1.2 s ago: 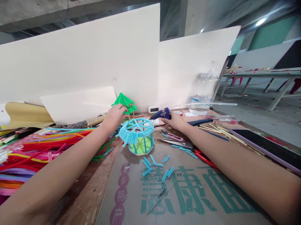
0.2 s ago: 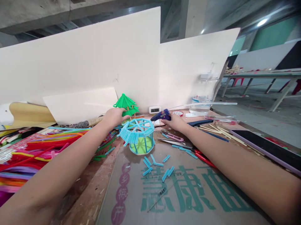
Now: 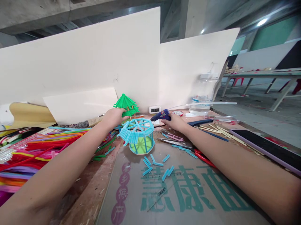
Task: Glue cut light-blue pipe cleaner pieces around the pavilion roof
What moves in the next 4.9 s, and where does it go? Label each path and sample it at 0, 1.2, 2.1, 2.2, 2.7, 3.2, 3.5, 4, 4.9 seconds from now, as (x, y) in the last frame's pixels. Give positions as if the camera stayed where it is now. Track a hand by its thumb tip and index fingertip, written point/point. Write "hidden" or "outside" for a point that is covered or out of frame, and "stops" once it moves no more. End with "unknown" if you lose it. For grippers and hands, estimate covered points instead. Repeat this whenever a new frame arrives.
dark blue hot glue gun: (162, 115) (163, 110) (159, 107) (158, 111) (158, 114) (156, 111) stops
left hand: (128, 117)/(125, 112) (118, 117)/(117, 114) (113, 115)/(116, 114) (114, 112)/(117, 110) (126, 116)/(124, 113) (125, 117)/(125, 111) (124, 117)/(125, 111) (124, 117)/(125, 111) (129, 116)/(127, 112)
right hand: (161, 121)/(164, 119) (162, 116)/(165, 117) (158, 114)/(159, 113) (158, 117)/(160, 117) (167, 121)/(166, 118) (133, 111)/(132, 117) (133, 112)/(136, 116) (134, 114)/(134, 116) (129, 117)/(131, 119)

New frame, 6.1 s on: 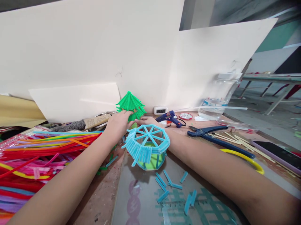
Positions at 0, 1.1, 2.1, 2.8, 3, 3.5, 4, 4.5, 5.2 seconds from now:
dark blue hot glue gun: (167, 116) (167, 116) (167, 116) (166, 117) (170, 109) (209, 125) (209, 152) (206, 156) (206, 158)
left hand: (134, 121)/(132, 114) (133, 120)/(132, 113) (119, 152)/(112, 157) (141, 167)/(137, 167) (143, 171)/(139, 172) (139, 164)/(137, 168) (139, 164)/(135, 170) stops
right hand: (134, 118)/(136, 119) (137, 115)/(138, 123) (173, 129)/(175, 129) (168, 121)/(170, 119) (170, 117)/(173, 116) (194, 138)/(189, 135) (194, 157)/(196, 164) (191, 161)/(181, 150) (190, 163)/(180, 150)

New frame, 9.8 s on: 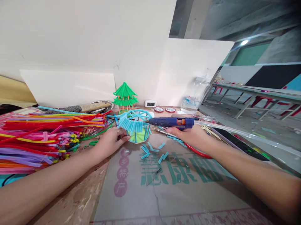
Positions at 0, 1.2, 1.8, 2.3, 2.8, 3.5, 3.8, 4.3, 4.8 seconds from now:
dark blue hot glue gun: (173, 122) (173, 123) (172, 123) (179, 108) (160, 103) (156, 108) (154, 108) (157, 108) (158, 109)
right hand: (164, 128)/(162, 122) (165, 129)/(162, 125) (165, 129)/(165, 127) (173, 114)/(173, 127) (157, 108)/(158, 107) (158, 112)/(158, 112) (159, 113)/(159, 112) (161, 114)/(160, 112) (162, 117)/(163, 114)

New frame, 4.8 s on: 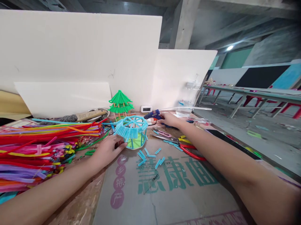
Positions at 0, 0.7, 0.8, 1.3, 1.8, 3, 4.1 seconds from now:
short light-blue pipe cleaner piece: (158, 151) (158, 151) (158, 151) (154, 134) (143, 131) (141, 133) (140, 134)
right hand: (158, 121)/(158, 119) (166, 130)/(166, 132) (163, 138)/(161, 141) (158, 140)/(159, 141) (144, 130)/(147, 133) (141, 134)/(143, 142) (139, 133)/(143, 142)

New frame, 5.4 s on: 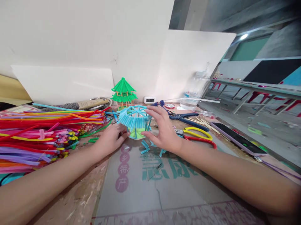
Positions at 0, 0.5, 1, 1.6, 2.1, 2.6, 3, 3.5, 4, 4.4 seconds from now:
right hand: (143, 136)/(144, 114) (146, 133)/(144, 116) (145, 131)/(143, 117) (145, 129)/(143, 117) (152, 124)/(153, 116) (154, 116)/(155, 121) (153, 117)/(151, 121) (152, 119)/(150, 123) (153, 120)/(150, 121) (157, 126)/(147, 117)

